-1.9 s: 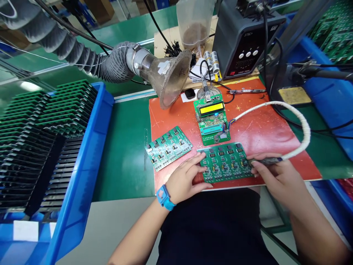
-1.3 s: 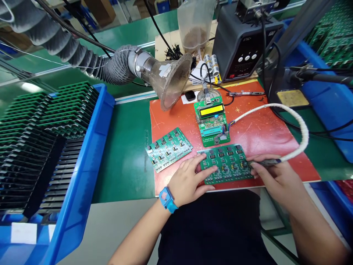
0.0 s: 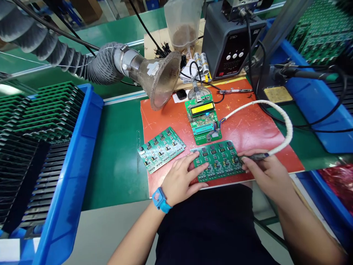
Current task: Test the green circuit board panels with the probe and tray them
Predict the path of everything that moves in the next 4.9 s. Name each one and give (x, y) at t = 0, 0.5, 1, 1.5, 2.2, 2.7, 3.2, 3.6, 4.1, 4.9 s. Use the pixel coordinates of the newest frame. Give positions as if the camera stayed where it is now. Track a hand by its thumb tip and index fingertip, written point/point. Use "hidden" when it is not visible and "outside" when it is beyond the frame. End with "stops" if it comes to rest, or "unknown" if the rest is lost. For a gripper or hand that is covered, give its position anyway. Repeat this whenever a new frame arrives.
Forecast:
test probe with white wrapped cable: (258, 156) (250, 159) (245, 159) (246, 159) (246, 159) (246, 159) (246, 159) (246, 158) (248, 159) (238, 163)
left hand: (207, 186)/(208, 165) (208, 186)/(207, 165) (208, 187)/(205, 163) (208, 187)/(203, 165) (208, 186)/(204, 167) (213, 187)/(212, 164) (217, 183)/(215, 162) (210, 189)/(204, 156) (208, 186)/(203, 157) (207, 186)/(203, 157)
right hand: (243, 157)/(243, 155) (235, 160)/(234, 158) (231, 160)/(232, 158) (232, 160)/(232, 158) (232, 160)/(233, 158) (232, 160)/(232, 158) (232, 160)/(232, 158) (232, 160)/(232, 158) (234, 159)/(233, 158) (225, 163)/(224, 162)

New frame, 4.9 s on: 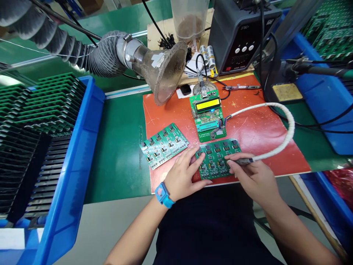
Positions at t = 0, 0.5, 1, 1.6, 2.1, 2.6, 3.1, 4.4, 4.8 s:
test probe with white wrapped cable: (243, 161) (242, 160) (242, 160) (242, 159) (242, 160) (242, 160) (242, 160) (231, 162) (230, 163)
right hand: (229, 161)/(228, 160) (228, 160)/(228, 160) (228, 160)/(227, 159) (229, 160)/(228, 160) (228, 160)/(227, 160) (228, 160)/(227, 160) (228, 159)/(227, 160) (218, 163)/(217, 162) (218, 162)/(217, 163)

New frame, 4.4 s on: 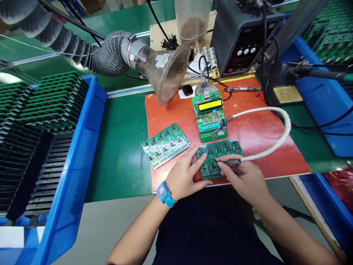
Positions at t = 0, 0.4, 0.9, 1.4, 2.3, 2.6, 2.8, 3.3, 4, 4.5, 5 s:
test probe with white wrapped cable: (233, 162) (232, 163) (232, 163) (232, 163) (232, 163) (232, 163) (232, 163) (233, 163) (224, 164) (221, 165) (221, 166)
right hand: (220, 163)/(219, 162) (220, 162)/(219, 163) (220, 163)/(219, 162) (219, 163)/(219, 163) (220, 162)/(219, 163) (219, 163)/(219, 163) (220, 162)/(219, 163) (220, 162)/(219, 163) (213, 165)/(212, 164) stops

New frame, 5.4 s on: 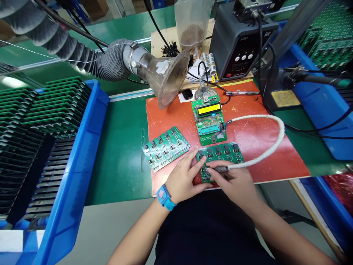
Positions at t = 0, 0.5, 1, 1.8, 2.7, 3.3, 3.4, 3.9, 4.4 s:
test probe with white wrapped cable: (221, 169) (221, 168) (221, 169) (221, 169) (222, 168) (268, 157) (266, 156) (259, 157) (260, 157)
green circuit board panel: (221, 163) (221, 163) (221, 163) (221, 163) (221, 163) (169, 151) (167, 150) stops
left hand: (211, 186)/(207, 158) (210, 186)/(208, 157) (210, 186)/(208, 157) (210, 186)/(208, 157) (212, 184)/(207, 157) (165, 170)/(152, 148) (161, 169)/(148, 147) (209, 185)/(207, 166) (208, 186)/(206, 169)
right hand: (210, 169)/(209, 167) (210, 169)/(209, 167) (210, 169)/(209, 167) (209, 168)/(209, 167) (211, 168)/(210, 167) (254, 153)/(257, 149) (252, 154)/(254, 150) (246, 156)/(245, 151) (245, 157)/(245, 155)

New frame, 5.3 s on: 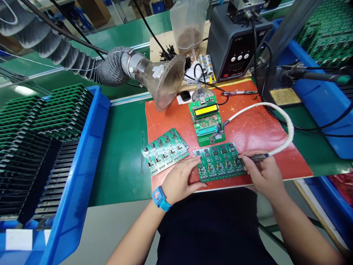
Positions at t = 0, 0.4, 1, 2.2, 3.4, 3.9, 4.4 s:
left hand: (208, 189)/(203, 161) (219, 185)/(219, 163) (218, 183)/(210, 163) (218, 183)/(208, 165) (227, 183)/(221, 161) (227, 180)/(228, 161) (227, 180)/(226, 161)

